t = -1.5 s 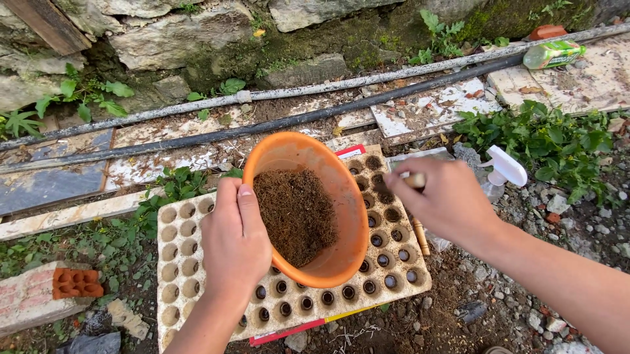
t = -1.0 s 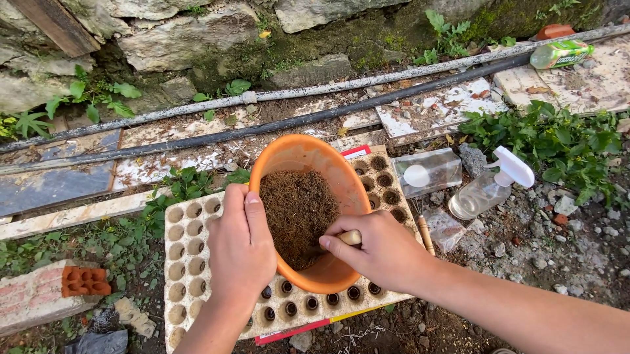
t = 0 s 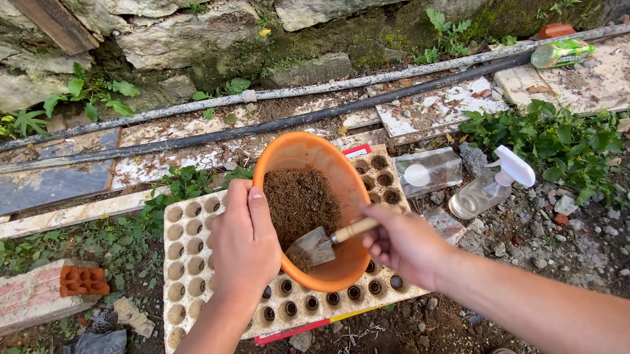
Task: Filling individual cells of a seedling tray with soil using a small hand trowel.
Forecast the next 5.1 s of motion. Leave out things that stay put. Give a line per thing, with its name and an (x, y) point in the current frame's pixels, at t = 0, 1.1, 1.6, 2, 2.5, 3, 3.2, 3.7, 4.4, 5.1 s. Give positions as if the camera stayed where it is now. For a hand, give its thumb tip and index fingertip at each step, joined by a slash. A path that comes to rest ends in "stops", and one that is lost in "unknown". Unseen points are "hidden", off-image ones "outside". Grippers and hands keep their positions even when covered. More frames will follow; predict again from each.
small wooden-handled hand trowel: (333, 239) (397, 182) (430, 192) (419, 192) (406, 193) (406, 192) (404, 197) stops
left hand: (254, 190)/(266, 206) (254, 190)/(266, 205) (254, 188)/(266, 202) (252, 188)/(268, 198) (251, 186)/(265, 196) (250, 186)/(265, 196) (249, 184)/(261, 193) (250, 184)/(261, 195) stops
right hand: (364, 210)/(354, 225) (422, 153)/(421, 168) (442, 165)/(430, 183) (411, 181)/(413, 193) (399, 185)/(407, 198) (399, 189)/(402, 199) (398, 195)/(404, 201) (401, 199)/(400, 206) (398, 195)/(394, 203) (397, 200)/(395, 208)

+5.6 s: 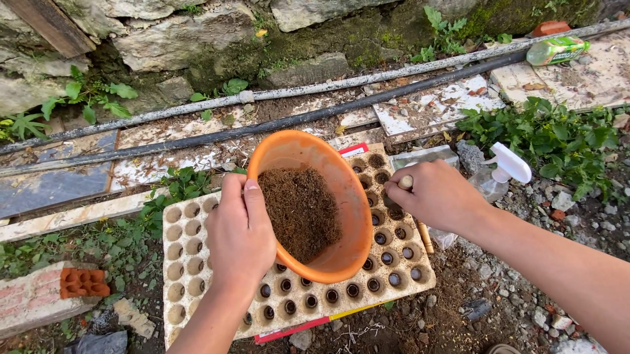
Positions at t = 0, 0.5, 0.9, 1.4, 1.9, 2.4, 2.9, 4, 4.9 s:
small wooden-handled hand trowel: (397, 193) (397, 197) (400, 191) (399, 196) (400, 196) (397, 194) (387, 162) (319, 221) (437, 185)
left hand: (249, 184)/(263, 192) (249, 183)/(260, 193) (250, 184)/(263, 193) (251, 185)/(264, 192) (253, 185)/(264, 194) (249, 182)/(264, 193) (254, 187)/(266, 197) (252, 191)/(265, 206) (253, 190)/(267, 204)
right hand: (394, 194)/(392, 205) (386, 198)/(387, 204) (393, 193)/(393, 202) (392, 195)/(392, 204) (393, 200)/(394, 202) (396, 191)/(395, 191) (395, 147)/(397, 152) (356, 187)/(349, 205) (470, 151)/(466, 161)

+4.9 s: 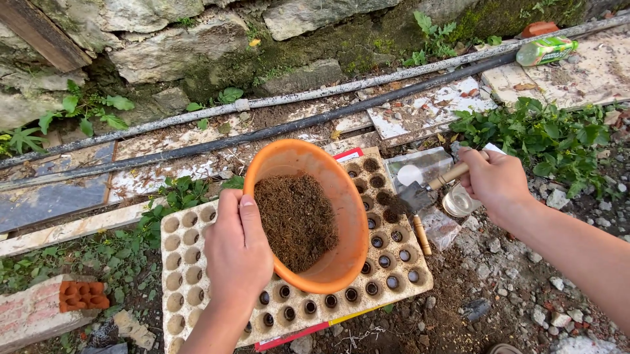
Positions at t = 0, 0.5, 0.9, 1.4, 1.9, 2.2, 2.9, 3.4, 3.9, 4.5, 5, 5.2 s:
small wooden-handled hand trowel: (430, 187) (409, 188) (395, 191) (399, 197) (395, 197) (394, 190) (394, 197) (395, 195) (392, 201) (393, 201) (392, 188) (393, 194)
left hand: (246, 198)/(261, 211) (247, 196)/(261, 209) (248, 196)/(260, 208) (247, 195)/(260, 209) (246, 194)/(259, 207) (246, 192)/(261, 201) stops
right hand: (460, 153)/(457, 163) (411, 166)/(414, 179) (387, 194)/(392, 189) (391, 202)/(398, 198) (385, 197)/(397, 196) (388, 183)/(390, 186) (396, 193)/(393, 195) (390, 187)/(394, 195) (392, 196)/(390, 195) (394, 196)/(391, 198) (394, 183)/(393, 187) (392, 187)/(395, 189)

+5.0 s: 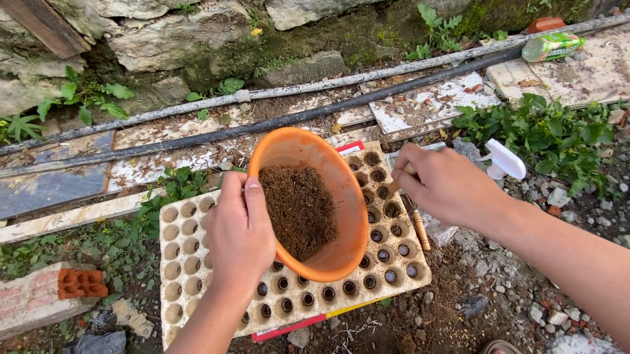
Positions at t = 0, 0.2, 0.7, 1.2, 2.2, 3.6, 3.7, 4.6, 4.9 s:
small wooden-handled hand trowel: (397, 184) (398, 190) (398, 196) (395, 193) (397, 194) (395, 186) (397, 192) (396, 191) (394, 187)

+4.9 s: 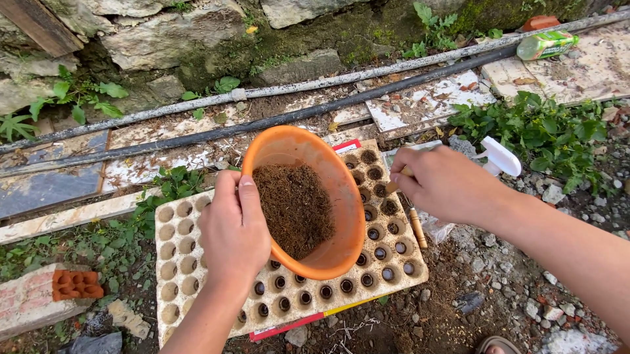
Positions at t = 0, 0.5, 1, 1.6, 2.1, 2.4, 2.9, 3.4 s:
small wooden-handled hand trowel: (393, 186) (396, 195) (394, 189) (394, 187) (392, 187) (392, 188) (390, 187) (329, 239)
left hand: (243, 181)/(258, 190) (245, 181)/(256, 190) (247, 179)/(261, 190) (244, 180)/(257, 189) (246, 180)/(259, 189) (245, 180)/(260, 189) (245, 180)/(260, 189) (229, 196)/(245, 207)
right hand: (398, 184)/(396, 189) (398, 189)/(399, 191) (399, 181)/(398, 184) (398, 179)/(399, 184) (397, 182)/(398, 183) (396, 178)/(396, 181) (393, 182)/(398, 187) (341, 242)/(332, 239)

